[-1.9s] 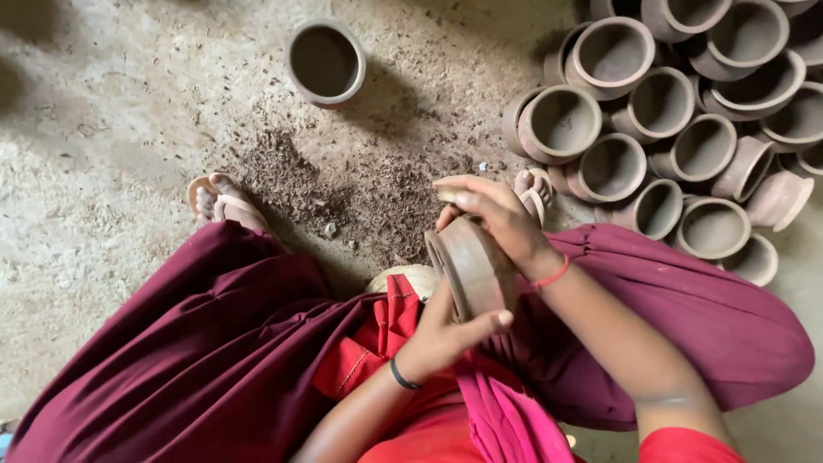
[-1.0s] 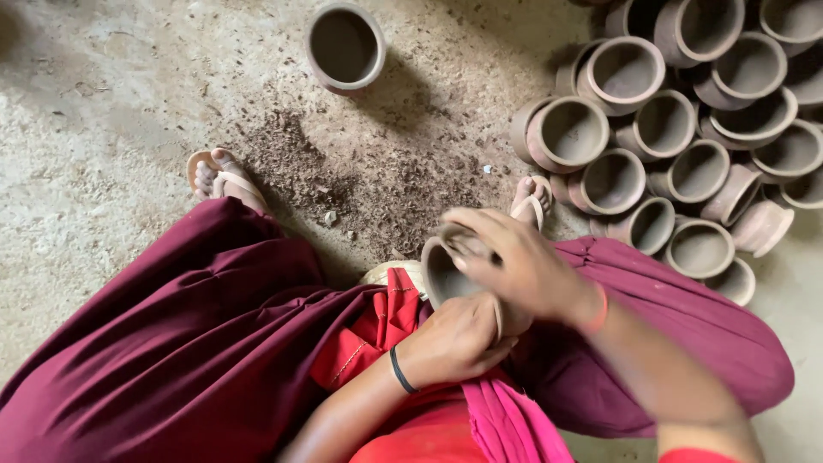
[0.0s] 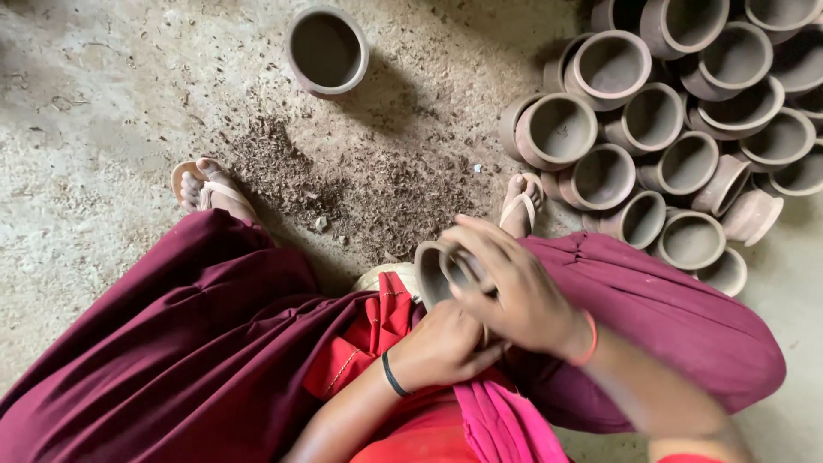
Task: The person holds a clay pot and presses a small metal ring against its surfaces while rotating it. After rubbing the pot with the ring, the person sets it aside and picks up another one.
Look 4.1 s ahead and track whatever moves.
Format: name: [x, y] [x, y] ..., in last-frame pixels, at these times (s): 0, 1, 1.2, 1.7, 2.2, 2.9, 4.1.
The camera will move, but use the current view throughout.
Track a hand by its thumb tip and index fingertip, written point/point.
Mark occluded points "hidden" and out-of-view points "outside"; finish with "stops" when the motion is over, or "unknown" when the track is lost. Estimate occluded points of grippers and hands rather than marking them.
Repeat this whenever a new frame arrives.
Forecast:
round clay pot: [460, 283] [460, 271] [491, 294] [491, 275] [492, 275] [494, 310] [473, 286]
small metal ring: [463, 269] [472, 244] [472, 226] [471, 186] [485, 194] [485, 310] [460, 290]
left hand: [504, 350]/[502, 317] [502, 315]/[489, 259] [519, 355]/[515, 312] [505, 330]/[508, 300] [488, 315]/[501, 280] [500, 372]/[511, 299] [487, 345]/[488, 275]
right hand: [457, 288]/[452, 234] [468, 261]/[456, 217] [453, 247]/[435, 253] [478, 187]/[452, 193] [497, 195]/[473, 192] [506, 344]/[450, 287] [457, 323]/[436, 266]

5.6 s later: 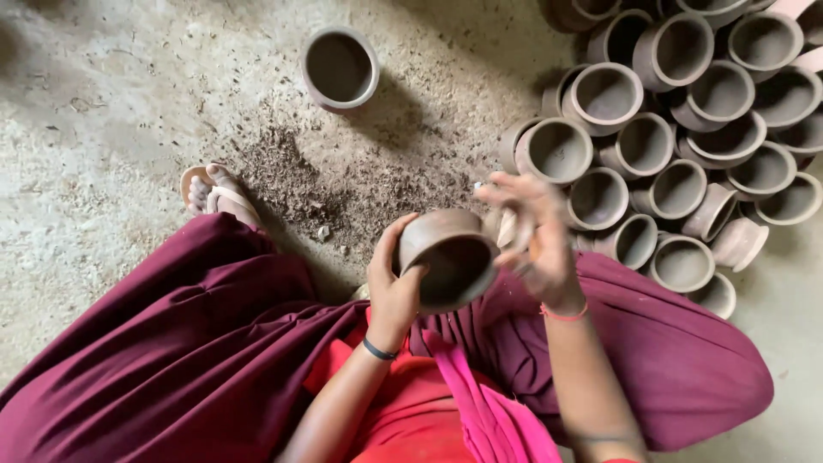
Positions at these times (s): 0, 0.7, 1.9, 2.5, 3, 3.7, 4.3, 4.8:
round clay pot: [445, 260] [430, 246] [437, 260] [402, 202] [418, 224] [418, 184] [597, 16] [598, 27]
small metal ring: [508, 228] [497, 249] [481, 254] [431, 301] [426, 201] [560, 287] [564, 345] [566, 380]
left hand: [421, 268]/[411, 217] [401, 254]/[391, 206] [425, 270]/[408, 215] [395, 237]/[371, 207] [428, 263]/[387, 210] [419, 209]/[398, 190] [594, 44]/[552, 43] [598, 49]/[558, 28]
right hand: [504, 264]/[517, 177] [488, 271]/[508, 221] [467, 289]/[466, 223] [422, 317]/[445, 267] [413, 236]/[409, 172] [558, 288]/[559, 258] unknown

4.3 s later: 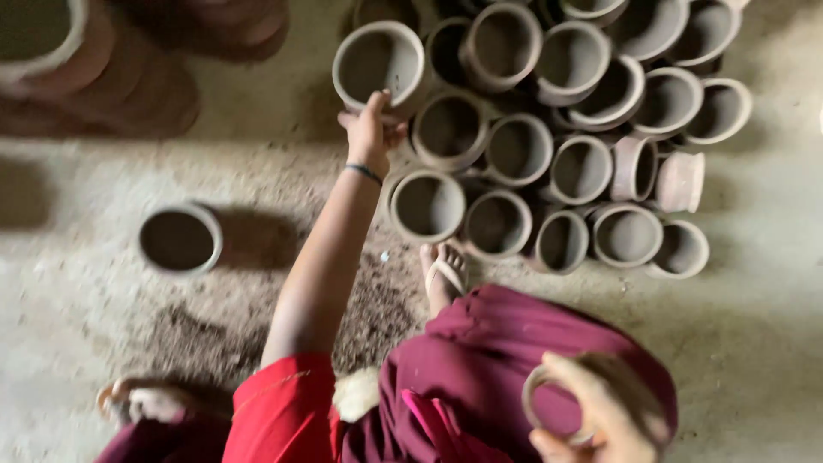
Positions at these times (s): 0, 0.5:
round clay pot: [378, 68] [405, 62]
small metal ring: [485, 395] [531, 413]
left hand: [387, 94]/[362, 105] [412, 82]/[376, 79]

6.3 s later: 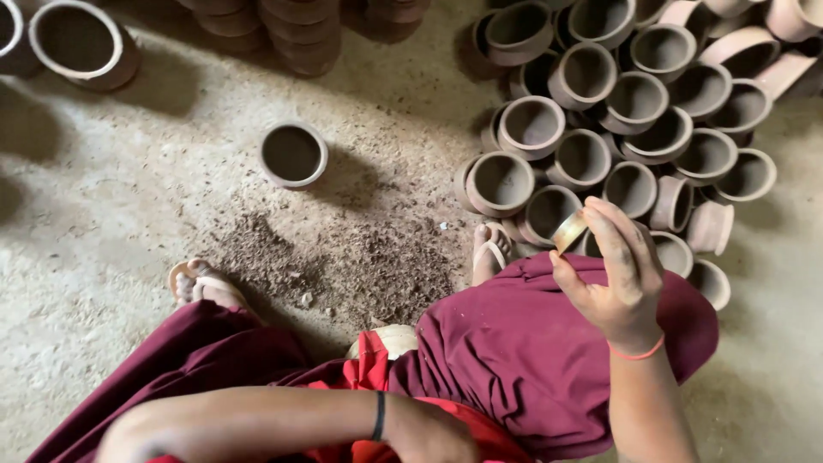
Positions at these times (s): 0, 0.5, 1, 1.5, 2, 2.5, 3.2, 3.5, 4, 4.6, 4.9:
small metal ring: [570, 231] [544, 230] [541, 231] [568, 268] [563, 272] [435, 312] [439, 243] [452, 289] [386, 327] [391, 329] [385, 324]
round clay pot: [293, 156] [293, 156] [293, 156] [293, 156] [294, 167] [367, 255] [396, 313] [371, 293] [333, 301] stops
right hand: [559, 246]/[593, 211] [538, 244]/[559, 206] [535, 245]/[557, 207] [545, 275]/[561, 226] [527, 277]/[565, 229] [426, 319]/[448, 278] [467, 232]/[441, 222] [435, 318]/[461, 251] [378, 340]/[378, 288] stops

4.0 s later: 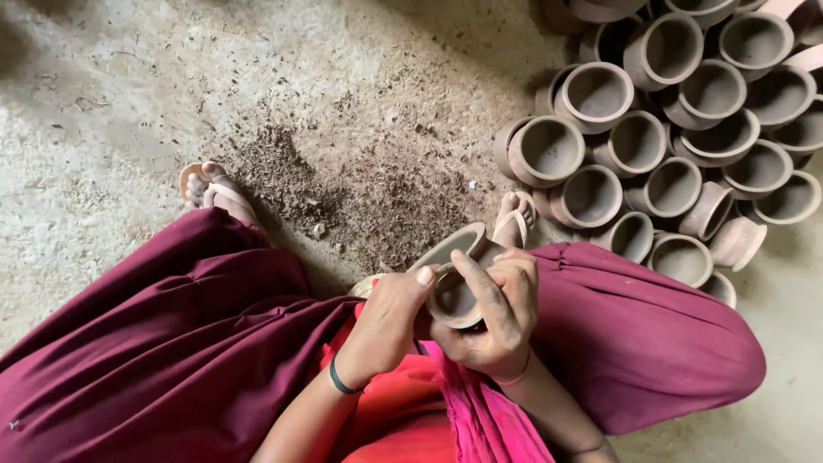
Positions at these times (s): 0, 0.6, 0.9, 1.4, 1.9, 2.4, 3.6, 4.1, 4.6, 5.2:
small metal ring: [457, 297] [463, 301] [456, 294] [453, 289] [483, 312] [471, 290] [521, 218] [459, 289] [449, 295] [451, 296]
round clay pot: [460, 273] [459, 268] [456, 264] [457, 261] [436, 256] [436, 259] [477, 253] [470, 255] [434, 264] [442, 262]
left hand: [424, 274]/[443, 282] [426, 269]/[443, 280] [423, 266]/[439, 298] [420, 258]/[442, 276] [400, 239]/[408, 263] [392, 236]/[412, 254] [430, 267]/[412, 282] [416, 264]/[423, 285] [418, 269]/[444, 283] [419, 271]/[456, 281]
right hand: [439, 307]/[459, 254] [441, 303]/[461, 258] [436, 302]/[456, 254] [438, 295]/[451, 248] [463, 318]/[478, 268] [449, 303]/[469, 252] [530, 231]/[512, 208] [427, 306]/[476, 248] [419, 302]/[449, 255] [421, 307]/[454, 257]

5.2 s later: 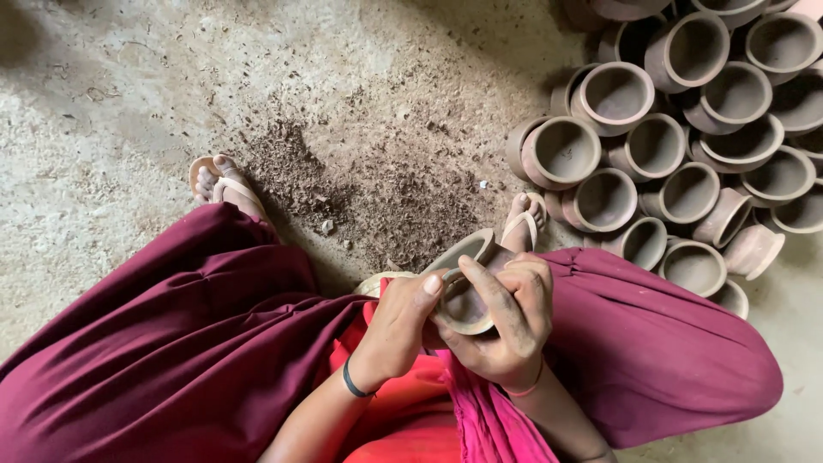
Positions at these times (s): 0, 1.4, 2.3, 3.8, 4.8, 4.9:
small metal ring: [465, 301] [475, 296] [497, 315] [536, 298] [518, 240] [525, 250]
round clay pot: [467, 275] [467, 268] [451, 272] [446, 279] [482, 309] [472, 304]
left hand: [433, 274]/[468, 283] [418, 258]/[436, 295] [398, 232]/[429, 239] [388, 264]/[437, 249] [479, 377]/[495, 345] [437, 323]/[471, 295]
right hand: [434, 310]/[471, 261] [458, 312]/[471, 264] [475, 321]/[509, 280] [522, 311]/[527, 251] [523, 257]/[489, 221] [523, 267]/[501, 217]

